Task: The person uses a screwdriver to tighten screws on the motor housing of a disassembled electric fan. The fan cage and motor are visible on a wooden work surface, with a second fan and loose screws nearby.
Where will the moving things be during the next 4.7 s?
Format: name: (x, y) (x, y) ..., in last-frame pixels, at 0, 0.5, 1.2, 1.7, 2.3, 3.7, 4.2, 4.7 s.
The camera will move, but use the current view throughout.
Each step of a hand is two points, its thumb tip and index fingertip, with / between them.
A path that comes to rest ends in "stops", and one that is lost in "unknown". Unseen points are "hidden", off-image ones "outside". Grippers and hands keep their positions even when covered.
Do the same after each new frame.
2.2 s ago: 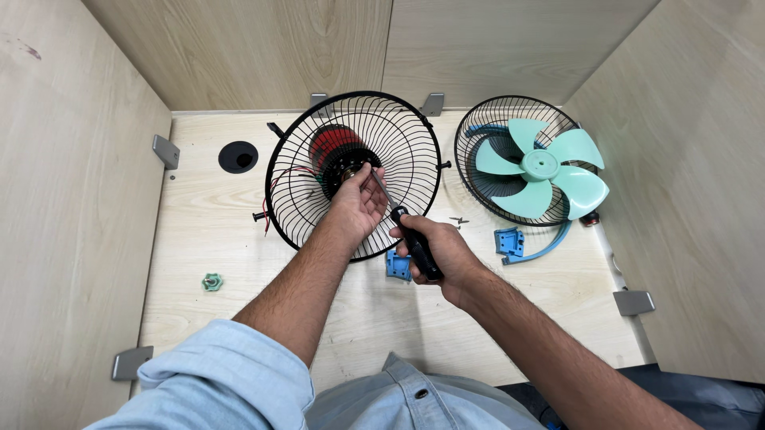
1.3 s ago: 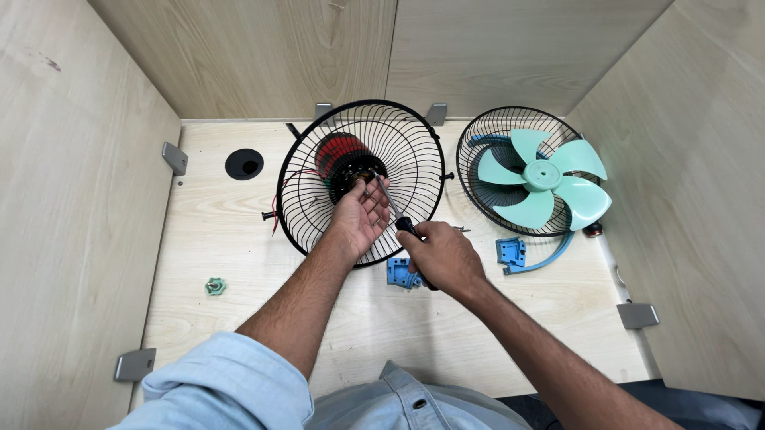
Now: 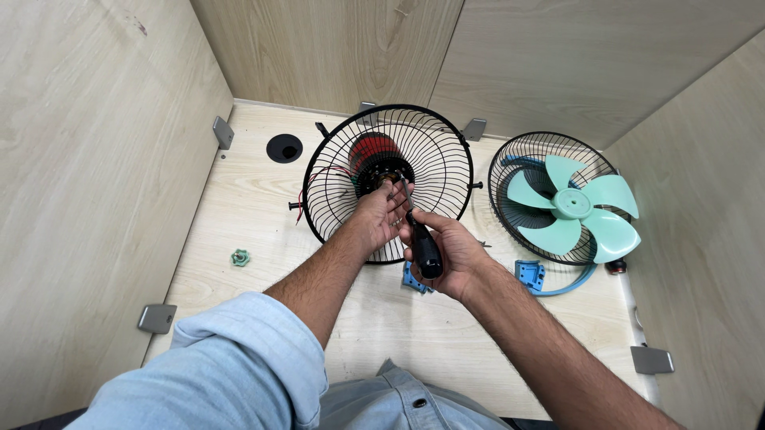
left hand: (385, 179)/(406, 185) (387, 180)/(406, 187) (390, 182)/(410, 186) (388, 182)/(408, 185) (389, 181)/(408, 185) (408, 171)/(414, 177) stops
right hand: (414, 211)/(408, 229) (422, 212)/(401, 227) (427, 215)/(407, 231) (430, 214)/(408, 229) (426, 214)/(415, 233) (423, 213)/(406, 232) (420, 214)/(406, 232) (415, 217)/(413, 233)

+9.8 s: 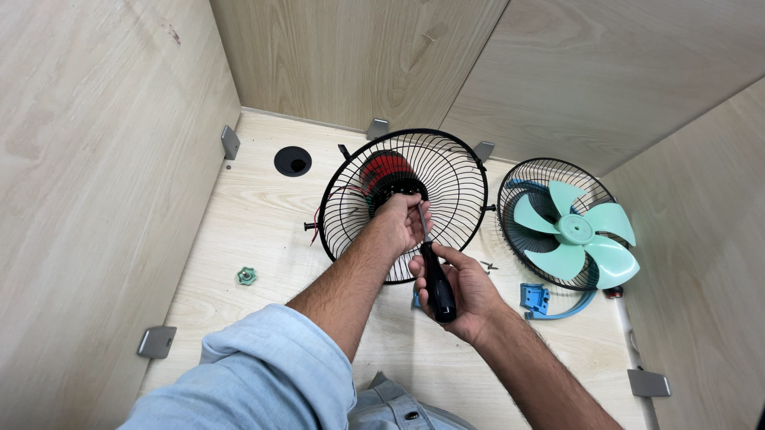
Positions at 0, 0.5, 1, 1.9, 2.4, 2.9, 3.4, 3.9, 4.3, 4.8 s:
right hand: (436, 244)/(422, 261) (438, 243)/(424, 261) (432, 239)/(412, 255) (435, 242)/(427, 257) (428, 243)/(422, 259) (434, 244)/(420, 259) (423, 247)/(406, 262) (419, 245)/(407, 258) (421, 244)/(409, 260) (430, 242)/(409, 255)

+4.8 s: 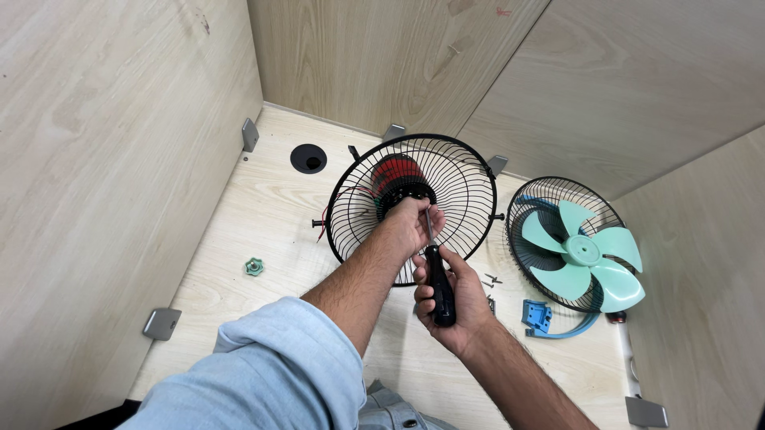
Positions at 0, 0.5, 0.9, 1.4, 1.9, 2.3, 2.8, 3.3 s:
right hand: (440, 248)/(418, 259) (435, 247)/(425, 265) (445, 252)/(424, 265) (442, 250)/(427, 266) (438, 245)/(432, 260) (445, 247)/(432, 265) (446, 249)/(432, 266) (446, 248)/(426, 263)

